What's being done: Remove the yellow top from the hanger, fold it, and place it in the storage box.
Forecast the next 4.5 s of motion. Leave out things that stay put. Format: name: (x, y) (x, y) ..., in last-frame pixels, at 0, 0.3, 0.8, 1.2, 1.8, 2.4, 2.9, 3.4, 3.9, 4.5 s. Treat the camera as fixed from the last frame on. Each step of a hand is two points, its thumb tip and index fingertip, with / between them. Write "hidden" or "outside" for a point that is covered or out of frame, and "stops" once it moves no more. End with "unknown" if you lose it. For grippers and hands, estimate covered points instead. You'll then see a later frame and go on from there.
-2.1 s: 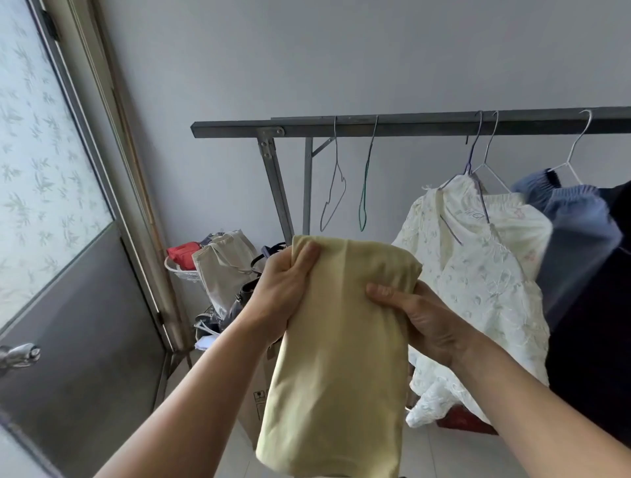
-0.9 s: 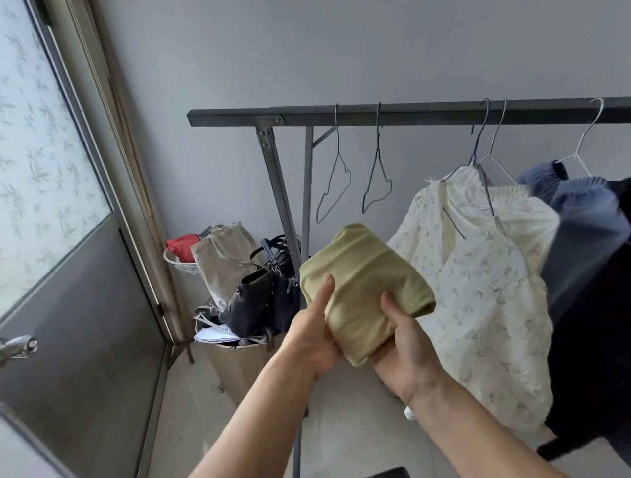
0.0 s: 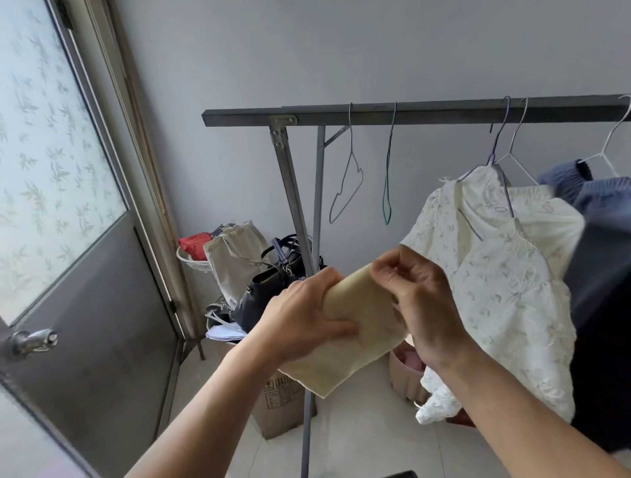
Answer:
yellow top: (353, 320) (349, 344) (329, 324) (317, 339) (265, 347) (316, 388) (325, 463) outside outside outside
left hand: (360, 330)/(346, 292) (342, 333)/(343, 306) (262, 273)/(288, 288) (262, 272)/(283, 288) (256, 332)/(267, 337) (288, 390)/(296, 370) outside/(302, 438) outside outside outside
right hand: (368, 261)/(378, 281) (348, 303)/(353, 282) (379, 273)/(361, 290) (355, 267)/(344, 296) (295, 323)/(271, 332) (339, 364)/(327, 338) (343, 463)/(330, 424) outside outside outside

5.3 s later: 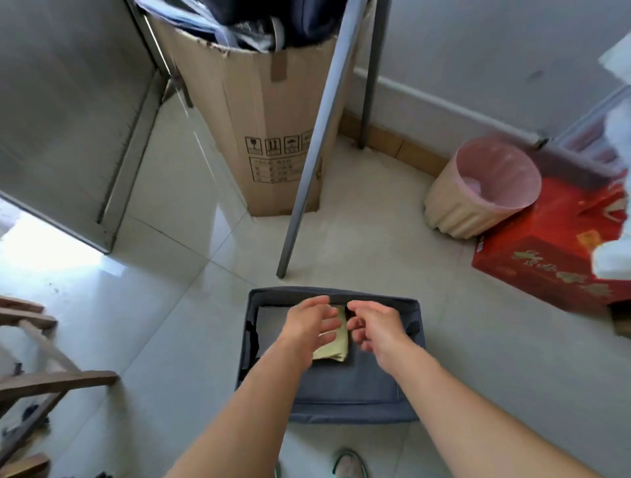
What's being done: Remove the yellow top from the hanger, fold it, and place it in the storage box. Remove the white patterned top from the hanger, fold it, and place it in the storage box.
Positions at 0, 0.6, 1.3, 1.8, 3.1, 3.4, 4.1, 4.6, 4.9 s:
white patterned top: (617, 168) (617, 168) (617, 168) outside outside outside (548, 61) (509, 3) (537, 3)
left hand: (327, 312)/(330, 301) outside unknown
right hand: (359, 314)/(347, 308) outside unknown

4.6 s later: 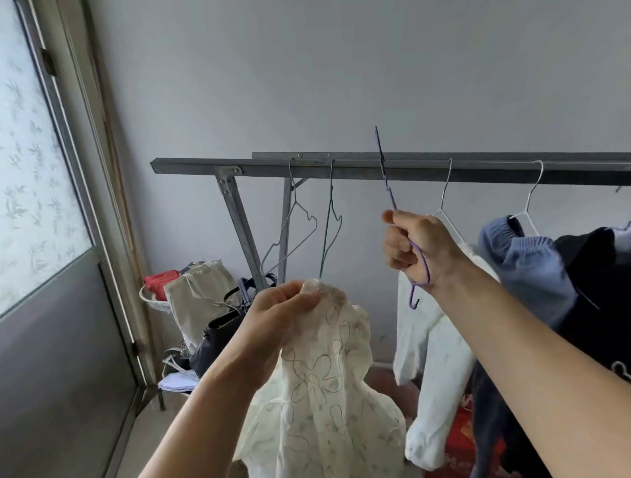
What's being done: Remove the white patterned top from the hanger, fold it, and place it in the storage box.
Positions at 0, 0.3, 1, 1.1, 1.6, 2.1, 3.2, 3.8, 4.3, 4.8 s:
white patterned top: (320, 389) (328, 389) (328, 390) (328, 393) (383, 397) (379, 412) (409, 441) (405, 437) (383, 415) (358, 368)
purple wire hanger: (402, 227) (392, 225) (366, 231) stops
left hand: (319, 293)/(336, 297) (311, 296)/(329, 291) (309, 276)/(327, 268) (301, 277)/(322, 268) (261, 357)/(272, 352) (304, 274)/(285, 295) (406, 297)/(417, 316) (447, 349)/(446, 322) (447, 275)/(400, 281) (446, 261)/(357, 254)
right hand: (391, 221)/(381, 220) (384, 216)/(376, 215) (309, 277)/(315, 275) (313, 269)/(321, 285) (379, 245)/(381, 265) (504, 304)/(495, 296) (408, 280)/(405, 303) (428, 303)/(413, 296) (443, 362)/(443, 347) (464, 293)/(467, 306)

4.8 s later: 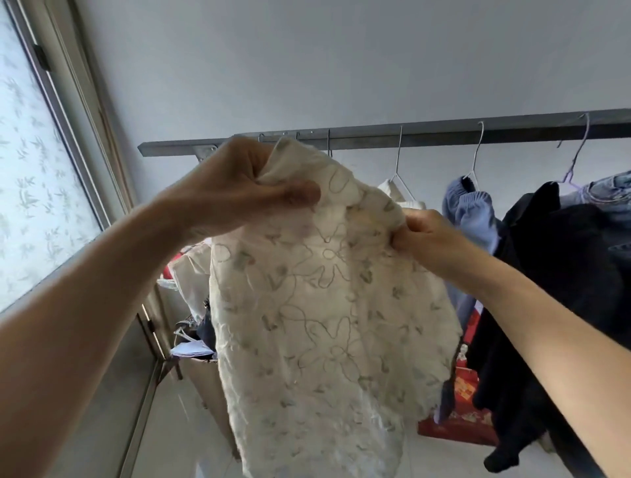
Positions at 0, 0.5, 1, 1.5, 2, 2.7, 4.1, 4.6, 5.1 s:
white patterned top: (325, 315) (279, 332) (312, 354) (328, 363) (336, 380) (364, 360) (310, 361) (280, 331) (231, 383)
left hand: (323, 195)/(281, 202) (310, 155)/(270, 182) (241, 193)/(256, 224) (297, 287)/(277, 230) (308, 298)/(305, 281) (315, 267)/(302, 249) (309, 341)/(313, 323) (282, 374)/(278, 353) (237, 349)/(234, 339)
right hand: (388, 236)/(393, 248) (336, 228)/(285, 273) (323, 268)/(304, 272) (340, 258)/(353, 240) (359, 287)/(365, 293) (389, 267)/(382, 268) (387, 276)/(325, 311) (308, 318)/(299, 321) (262, 370)/(258, 370)

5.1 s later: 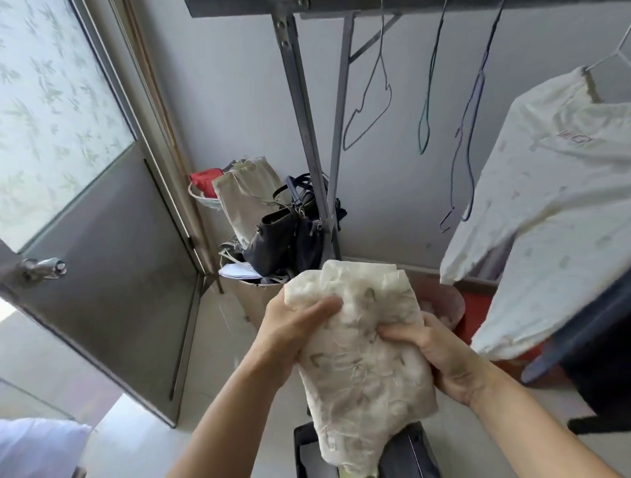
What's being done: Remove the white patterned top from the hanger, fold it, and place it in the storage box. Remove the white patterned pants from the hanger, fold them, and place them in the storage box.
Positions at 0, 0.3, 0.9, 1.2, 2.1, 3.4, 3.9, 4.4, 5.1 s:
white patterned top: (363, 355) (333, 335) (340, 352) (342, 386) (325, 452) (326, 449) (326, 449) (326, 449) hidden
left hand: (342, 300)/(330, 285) (317, 302)/(317, 303) (340, 368)/(336, 347) (336, 409)/(338, 391) (317, 476)/(313, 450) (317, 433)/(319, 426) (323, 380)/(327, 371) (372, 329)/(380, 320) (607, 178)/(623, 169)
right hand: (376, 329)/(363, 324) (363, 325)/(355, 328) (359, 364)/(355, 337) (361, 403)/(355, 384) (341, 466)/(332, 447) (340, 442)/(330, 433) (341, 375)/(334, 359) (403, 324)/(395, 307) outside

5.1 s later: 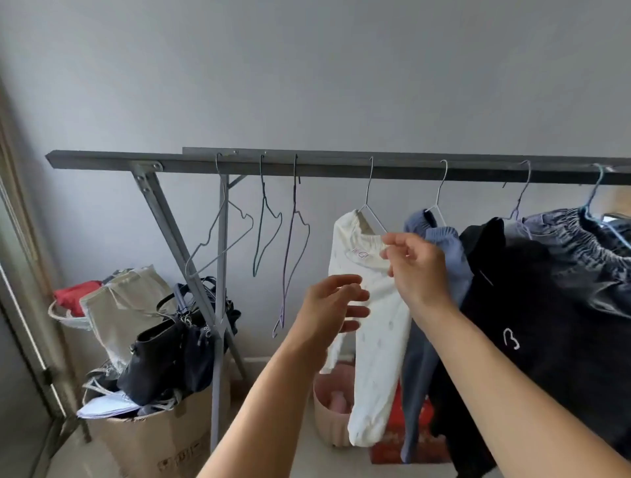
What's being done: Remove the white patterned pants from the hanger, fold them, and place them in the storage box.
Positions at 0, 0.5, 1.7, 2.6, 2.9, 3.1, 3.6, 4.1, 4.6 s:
white patterned pants: (375, 315) (366, 287) (337, 358) (327, 340) (331, 344) (330, 342) (349, 329) (357, 355) (341, 349)
white wire hanger: (369, 217) (367, 215) (394, 229) (379, 224) (386, 235) (378, 235) stops
left hand: (356, 289)/(366, 282) (346, 263)/(356, 258) (338, 272)/(334, 289) (333, 242)/(327, 266) (326, 245)/(340, 253) (327, 241)/(340, 252) (351, 262)/(329, 235) (337, 246)/(321, 255) (347, 230)/(297, 266)
right hand: (395, 249)/(381, 240) (379, 223)/(374, 233) (377, 212)/(381, 210) (389, 214)/(383, 211) (397, 221)/(389, 232) (384, 204)/(387, 204) (349, 195)/(347, 222) (372, 217)/(375, 229) (376, 214)/(393, 226)

